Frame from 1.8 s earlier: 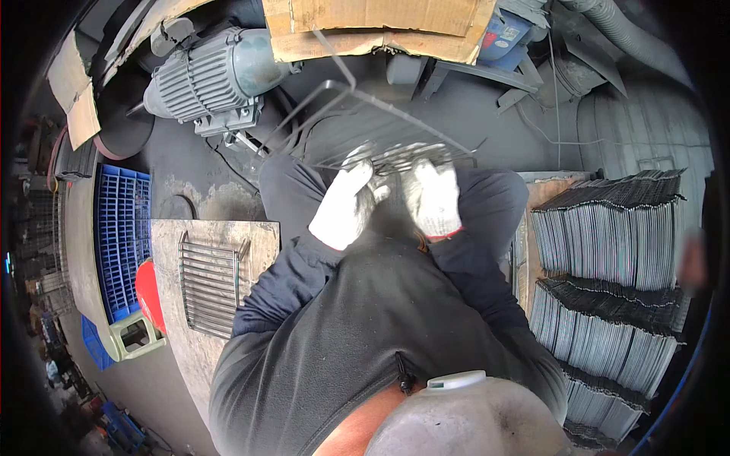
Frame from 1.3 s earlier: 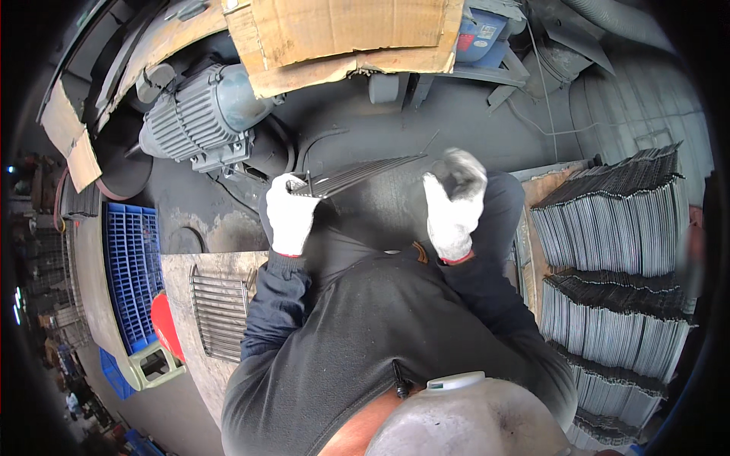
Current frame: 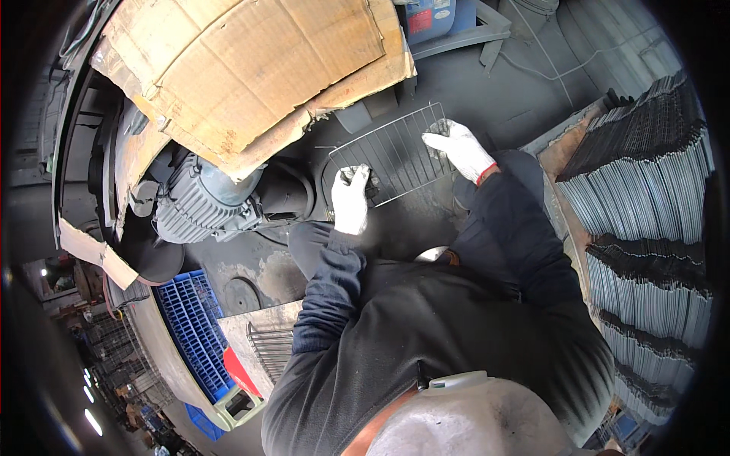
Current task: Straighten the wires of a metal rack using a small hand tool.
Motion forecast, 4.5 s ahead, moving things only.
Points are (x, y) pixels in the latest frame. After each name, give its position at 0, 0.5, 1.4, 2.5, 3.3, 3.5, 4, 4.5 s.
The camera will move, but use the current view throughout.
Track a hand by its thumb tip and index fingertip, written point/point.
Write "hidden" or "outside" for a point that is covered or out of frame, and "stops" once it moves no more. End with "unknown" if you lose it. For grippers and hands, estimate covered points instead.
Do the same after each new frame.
metal wire rack: (390, 156) (386, 151) (359, 176) (364, 175) (360, 182) (378, 166) (364, 177) (387, 157)
left hand: (361, 167)/(362, 173) (356, 164)/(353, 171) (333, 185)/(332, 192) (333, 183)/(330, 194) (326, 190)/(323, 199) (346, 175)/(343, 179) (328, 186)/(331, 189) (350, 161)/(354, 162)
right hand: (425, 138)/(430, 138) (415, 135)/(420, 132) (387, 154)/(391, 151) (386, 151)/(391, 146) (377, 153)/(385, 151) (405, 133)/(409, 128) (396, 146)/(391, 146) (426, 130)/(423, 127)

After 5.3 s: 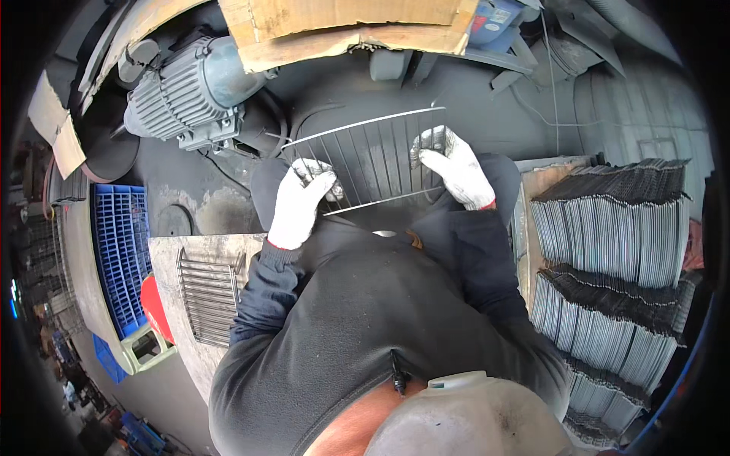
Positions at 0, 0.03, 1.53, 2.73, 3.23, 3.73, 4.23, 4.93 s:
metal wire rack: (371, 161) (373, 161) (387, 138) (684, 208) stops
left hand: (327, 173)/(322, 173) (329, 175)/(324, 176) (324, 149)/(328, 137) (367, 171)/(363, 176) (363, 171)/(359, 176) (364, 174)/(358, 179) stops
right hand: (419, 151)/(416, 141) (421, 154)/(419, 144) (439, 142)/(428, 133) (680, 225)/(690, 228) (684, 221)/(688, 228) (680, 215)/(687, 221) (685, 218)/(691, 227) (680, 221)/(688, 231)

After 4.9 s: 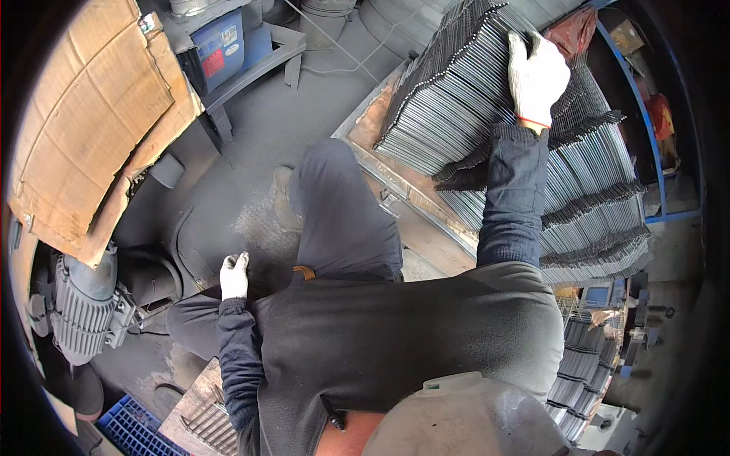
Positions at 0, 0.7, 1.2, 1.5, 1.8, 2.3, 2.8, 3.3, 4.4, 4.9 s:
left hand: (244, 253)/(241, 262) (246, 254)/(243, 262) (249, 254)/(246, 259) (252, 251)/(249, 255) (244, 234)/(240, 243) (408, 100)/(384, 77) (429, 90)/(406, 70) (421, 80)/(413, 72) (474, 24)/outside (491, 10)/outside
right hand: (512, 34)/(530, 33) (508, 47)/(538, 40) (479, 117)/(516, 117) (488, 136)/(520, 141) (491, 128)/(505, 130) (487, 131)/(499, 129) (484, 134)/(509, 129) (499, 132)/(513, 126) (549, 101)/(576, 106) (568, 97)/(581, 88)

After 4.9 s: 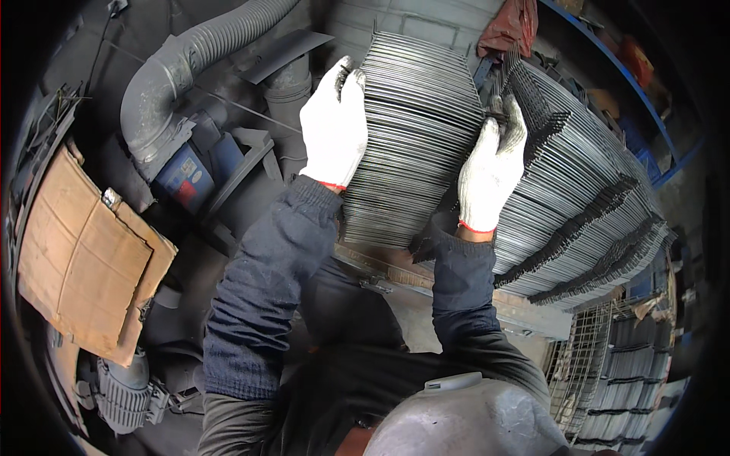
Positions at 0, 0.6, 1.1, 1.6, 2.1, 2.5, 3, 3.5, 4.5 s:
metal wire rack: outside outside outside outside outside (186, 404) (213, 308) stops
left hand: (358, 76)/(347, 60) (366, 92)/(336, 68) (199, 408)/(172, 423) outside outside (166, 403)/(139, 422) (199, 312)/(202, 317) stops
right hand: (496, 123)/(511, 100) (481, 137)/(531, 124) (250, 312)/(243, 300) (252, 333)/(247, 328) (228, 362)/(217, 355) (193, 351)/(196, 350) (226, 265)/(229, 261) stops

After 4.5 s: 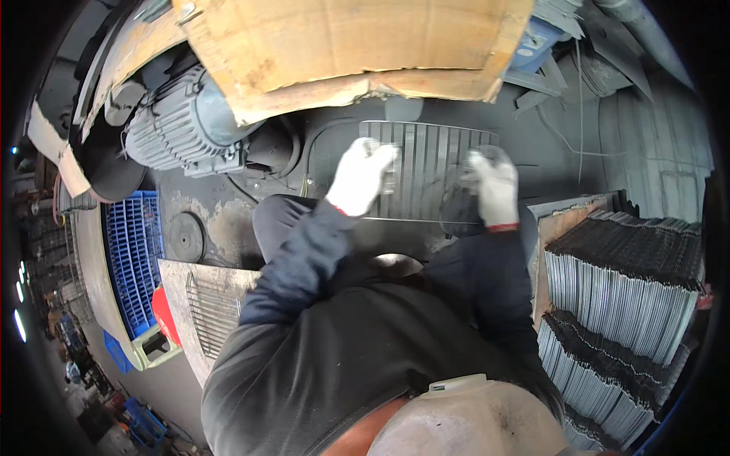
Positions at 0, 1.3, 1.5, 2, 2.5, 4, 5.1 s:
metal wire rack: (429, 171) (423, 174) (348, 179) (383, 229) (389, 188) (433, 177) (429, 172)
left hand: (392, 153)/(386, 158) (385, 148)/(385, 147) (300, 166)/(302, 166) (374, 230)/(360, 209) (334, 190)/(337, 205) (396, 159)/(395, 164) (375, 151)/(378, 155)
right hand: (470, 155)/(472, 151) (479, 157)/(475, 143) (391, 156)/(388, 146) (396, 233)/(392, 213) (481, 198)/(483, 171) (486, 162)/(483, 150) (476, 159)/(470, 142)

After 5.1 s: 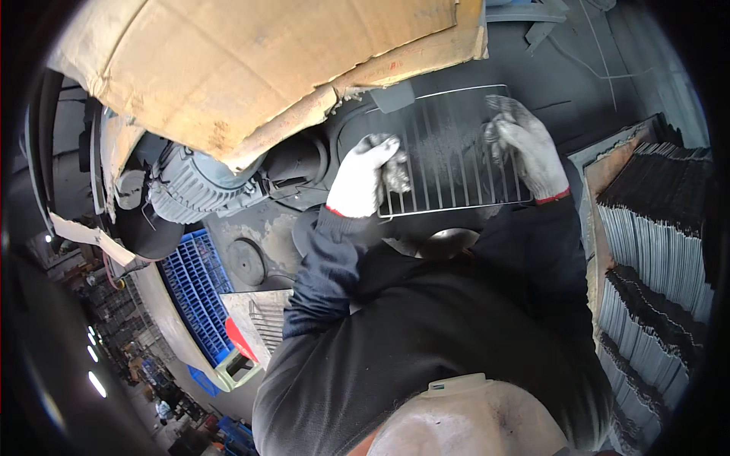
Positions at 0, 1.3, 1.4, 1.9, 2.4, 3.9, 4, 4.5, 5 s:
metal wire rack: (447, 153) (390, 194) (392, 190) (450, 135) (374, 175) (414, 164) (419, 163) (404, 150) (437, 139)
left hand: (386, 145)/(392, 146) (345, 221)/(336, 221) (349, 216)/(340, 216) (413, 130)/(400, 136) (334, 175)/(331, 185) (371, 175)/(363, 184) (379, 169)/(372, 177) (366, 159)/(362, 169) (401, 141)/(390, 154)
right hand: (495, 122)/(484, 103) (436, 170)/(436, 162) (440, 163)/(440, 156) (488, 108)/(491, 104) (400, 137)/(405, 137) (466, 122)/(502, 84) (466, 130)/(472, 105) (439, 118)/(441, 117) (478, 105)/(480, 99)

